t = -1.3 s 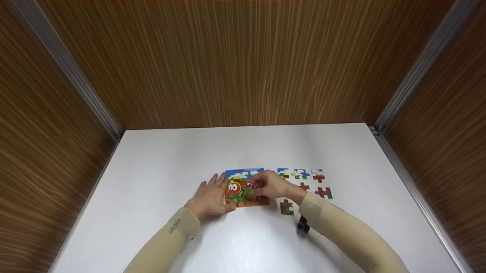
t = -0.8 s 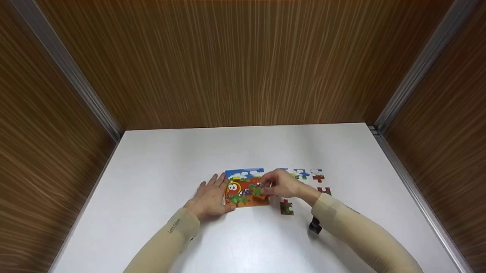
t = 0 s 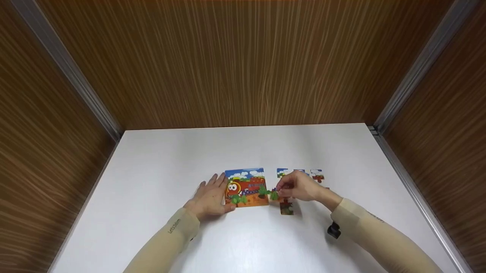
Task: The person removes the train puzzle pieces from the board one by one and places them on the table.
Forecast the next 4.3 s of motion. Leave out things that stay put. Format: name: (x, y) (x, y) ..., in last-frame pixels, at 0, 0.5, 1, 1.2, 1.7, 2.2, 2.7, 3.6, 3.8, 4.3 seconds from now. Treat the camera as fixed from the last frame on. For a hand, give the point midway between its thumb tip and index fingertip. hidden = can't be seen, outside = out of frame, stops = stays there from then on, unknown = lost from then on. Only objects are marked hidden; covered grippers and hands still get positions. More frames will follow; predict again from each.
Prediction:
green, orange and purple puzzle piece: (275, 195) (287, 198) (302, 204) (305, 208) (307, 211) stops
right hand: (282, 192) (294, 193) (306, 197) (309, 201) (311, 205) (311, 205) (312, 204) (290, 194) (283, 193) (270, 192)

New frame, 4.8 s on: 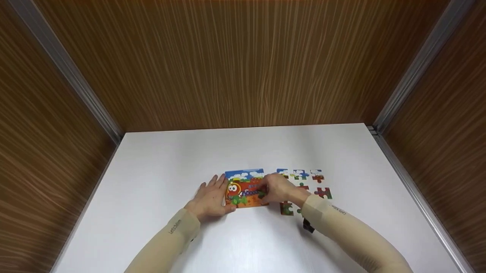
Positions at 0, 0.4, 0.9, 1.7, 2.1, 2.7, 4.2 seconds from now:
orange corner puzzle piece with cactus: (261, 199) (260, 199) (260, 198) (260, 194) (268, 193) (287, 190) (328, 207)
right hand: (262, 195) (261, 194) (263, 194) (265, 186) (274, 183) (293, 181) (332, 195)

